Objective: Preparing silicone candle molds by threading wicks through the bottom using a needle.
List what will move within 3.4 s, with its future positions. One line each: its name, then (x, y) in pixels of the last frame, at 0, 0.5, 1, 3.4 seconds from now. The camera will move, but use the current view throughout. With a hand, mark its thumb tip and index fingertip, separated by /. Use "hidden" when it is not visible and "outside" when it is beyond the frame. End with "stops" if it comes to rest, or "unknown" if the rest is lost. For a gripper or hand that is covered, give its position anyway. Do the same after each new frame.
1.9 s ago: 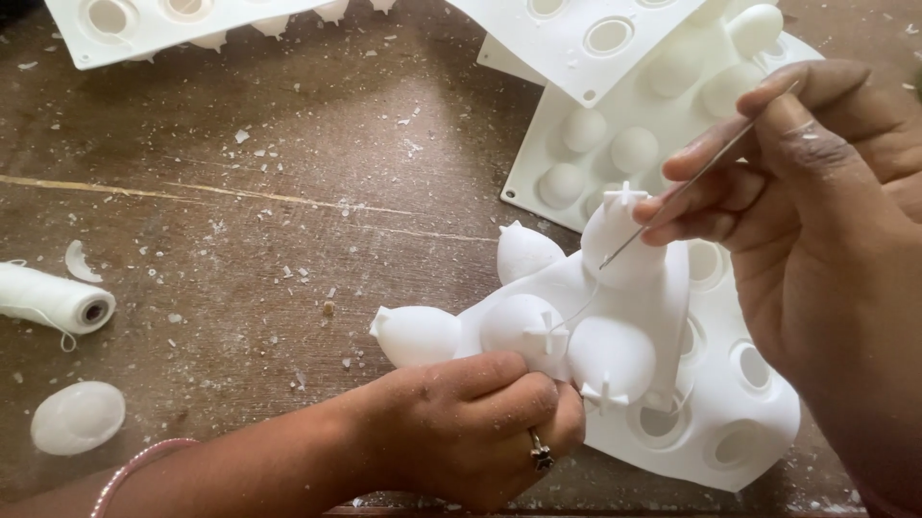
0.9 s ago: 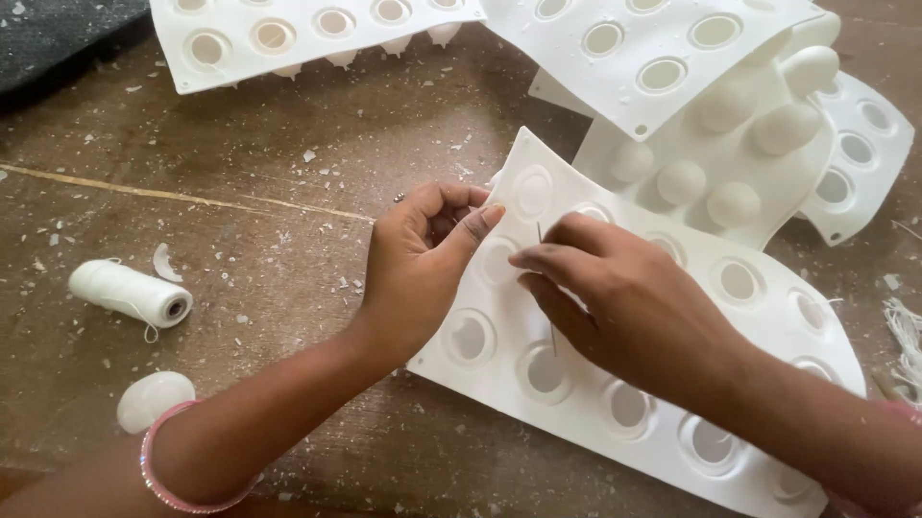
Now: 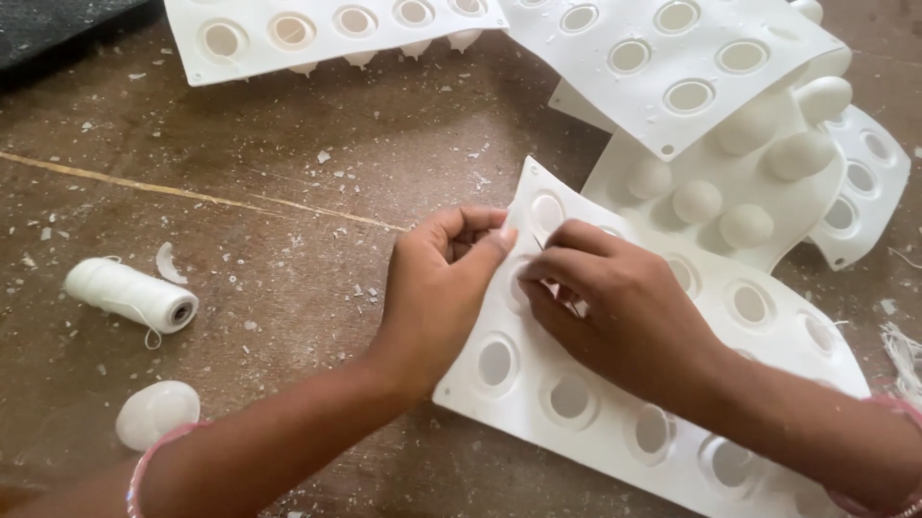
white silicone egg-cavity mold: (655, 360) (681, 336) (672, 347) (641, 353)
long metal needle: (555, 273) (556, 309) (558, 315) (634, 332)
left hand: (512, 244)/(516, 232) (598, 423)/(597, 448) (592, 419)/(583, 451) unknown
right hand: (531, 301)/(533, 286) (607, 400)/(616, 311) (611, 389)/(614, 318) (666, 307)/(630, 270)

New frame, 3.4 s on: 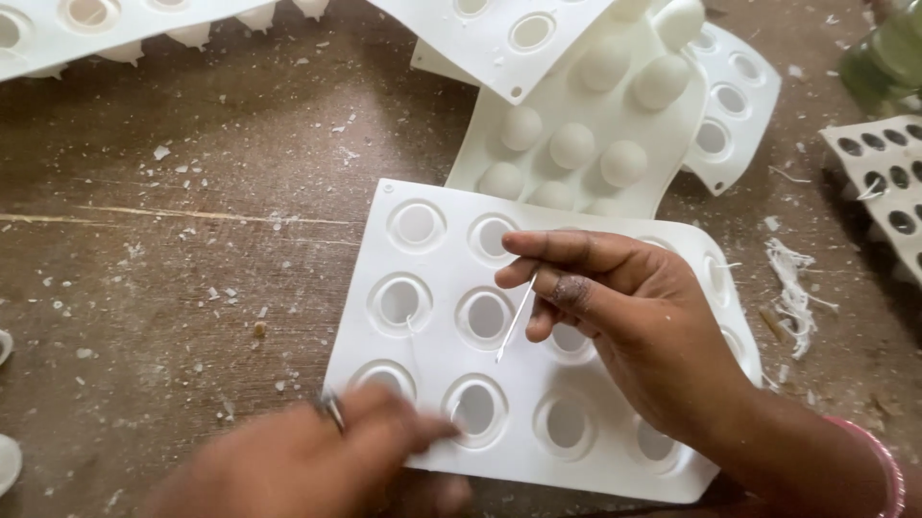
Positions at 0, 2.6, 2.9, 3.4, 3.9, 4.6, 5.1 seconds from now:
long metal needle: (519, 312) (321, 218) (364, 233) (498, 280) (477, 296) (435, 293) (453, 290)
short white wick: hidden (867, 221) (786, 250) (551, 318) (546, 341) (524, 338) (537, 315)
small bunch of white wicks: hidden (862, 223) (785, 252) (561, 319) (561, 337) (780, 191) hidden
right hand: (545, 282)/(509, 245) (898, 213)/(872, 216) (813, 230)/(778, 238) (598, 318)/(576, 304) (597, 346)/(579, 323) (761, 200)/(750, 185) (628, 318)/(610, 244)

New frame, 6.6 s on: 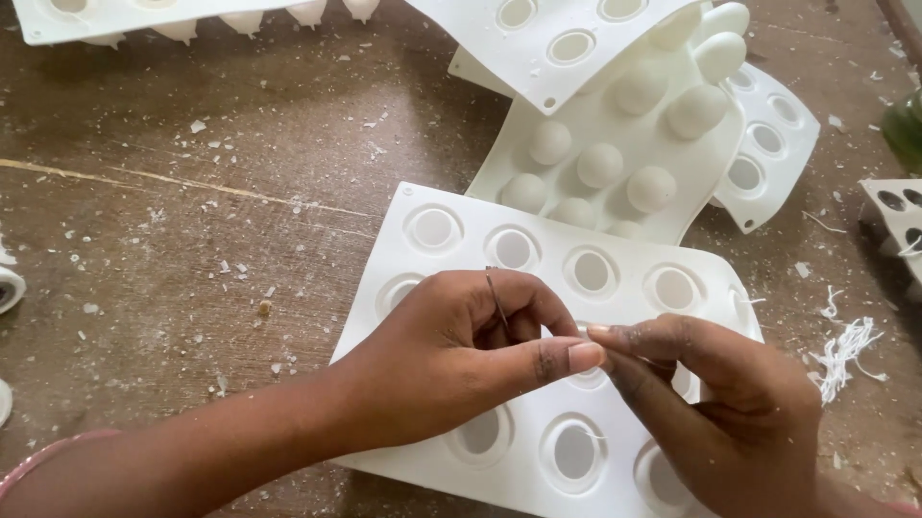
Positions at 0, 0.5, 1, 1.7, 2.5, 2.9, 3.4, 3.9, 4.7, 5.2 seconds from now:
long metal needle: (498, 302) (520, 317) (492, 312) (497, 338) (572, 381) (590, 392) (599, 376) (603, 378) (602, 377) (584, 379)
short white wick: (588, 328) (589, 334) (595, 340) (578, 352) (648, 325) (645, 322) (648, 332) (646, 332) (634, 329) (610, 334)
left hand: (583, 354)/(566, 358) (575, 348)/(547, 365) (575, 341)/(547, 362) (508, 270)/(565, 307) (587, 362)/(615, 371) (608, 408)/(620, 410) (605, 405)/(621, 403) (608, 407)/(623, 408) (607, 406)/(626, 402) (608, 391)/(608, 382)
right hand: (612, 364)/(608, 327) (601, 370)/(597, 334) (599, 371)/(594, 336) (609, 366)/(593, 344) (670, 346)/(667, 321) (676, 335)/(664, 321) (669, 346)/(657, 345) (670, 348)/(659, 346) (663, 350)/(647, 342) (627, 354)/(605, 353)

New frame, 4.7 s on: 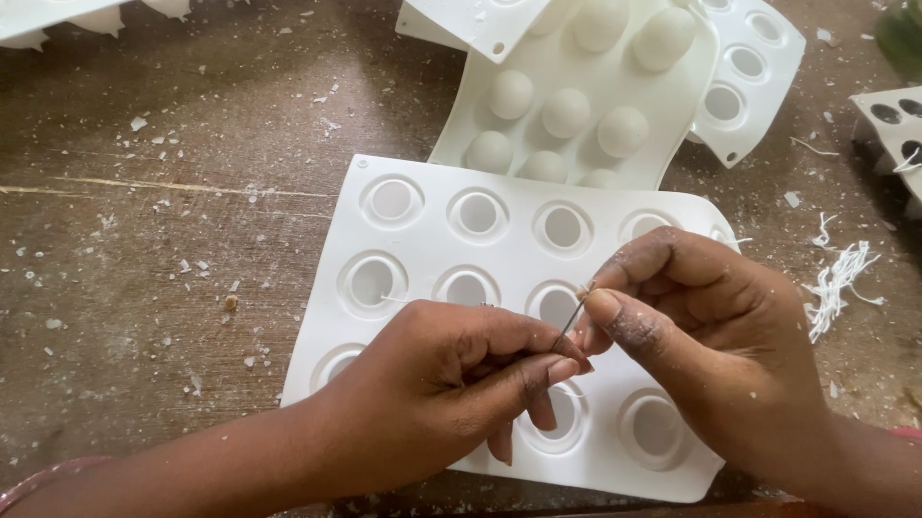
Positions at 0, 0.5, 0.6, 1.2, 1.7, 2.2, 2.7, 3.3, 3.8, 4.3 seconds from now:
white silicone egg-cavity mold: (511, 309) (511, 309) (511, 309) (511, 309) (511, 309) (511, 309) (511, 309) (465, 336) (429, 316) (427, 308)
long metal needle: (555, 345) (532, 350) (533, 350) (555, 369) (556, 373) (576, 359) (600, 292) (577, 336) (474, 385) (451, 366)
short white wick: (585, 292) (564, 300) (564, 298) (572, 317) (573, 319) (564, 291) (649, 259) (657, 352) (484, 471) (440, 400)
left hand: (559, 375)/(584, 368) (552, 360)/(561, 350) (548, 357)/(554, 353) (538, 365)/(553, 363) (526, 330)/(542, 303) (511, 317)/(514, 306) (459, 288)/(450, 240) (408, 237)/(357, 182) (404, 250)/(324, 180) (403, 239)/(339, 187)
right hand: (615, 310)/(599, 304) (581, 318)/(562, 320) (581, 316)/(558, 317) (570, 338)/(549, 328) (569, 338)/(552, 329) (582, 320)/(568, 316) (637, 277)/(640, 253) (679, 336)/(658, 321) (527, 441)/(499, 397) (480, 404)/(481, 385)

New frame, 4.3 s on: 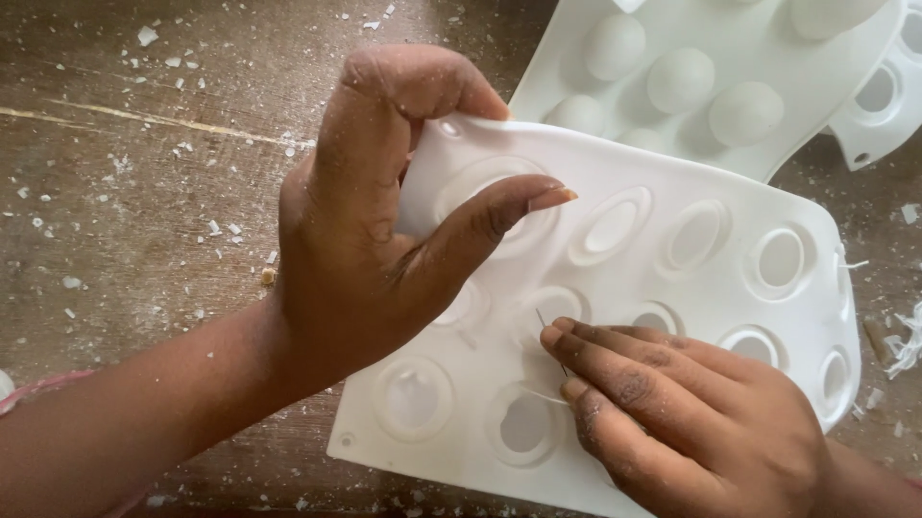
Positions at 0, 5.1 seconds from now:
white silicone egg-cavity mold: (598, 309) (763, 435)
long metal needle: (559, 355) (802, 269)
short white wick: (545, 394) (736, 364)
left hand: (547, 203)/(475, 123) (707, 515)/(707, 473)
right hand: (591, 405)/(602, 387) (882, 143)/(825, 170)

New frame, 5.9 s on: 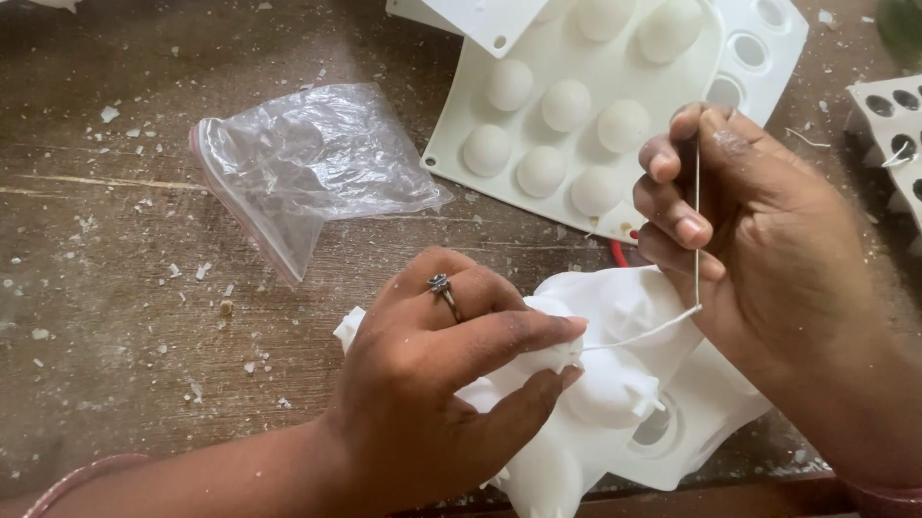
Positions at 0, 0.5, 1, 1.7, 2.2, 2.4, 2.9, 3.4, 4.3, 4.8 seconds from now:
white silicone egg-cavity mold: (605, 388) (581, 294) (575, 240) (590, 254) (586, 261) (594, 252) (608, 238) (611, 235) (606, 244) (614, 258)
long metal needle: (697, 216) hidden hidden (575, 295) (551, 285) (554, 281) (545, 282) (535, 291) hidden hidden
left hand: (571, 367)/(572, 326) (434, 203)/(454, 205) (442, 206)/(453, 217) (460, 229)/(466, 225) (454, 223)/(462, 210) (418, 172)/(459, 193) (503, 302)/(509, 234) (515, 249)/(503, 220) (482, 249)/(469, 206) (403, 303)/(401, 270)
right hand: (717, 121)/(690, 142) (839, 170)/(811, 208) (552, 274)/(540, 213) (528, 260)/(546, 239) (519, 266)/(547, 242) (521, 260)/(543, 236) (503, 276)/(530, 214) (496, 285)/(524, 217) (546, 269)/(554, 243) (548, 236)/(551, 236)

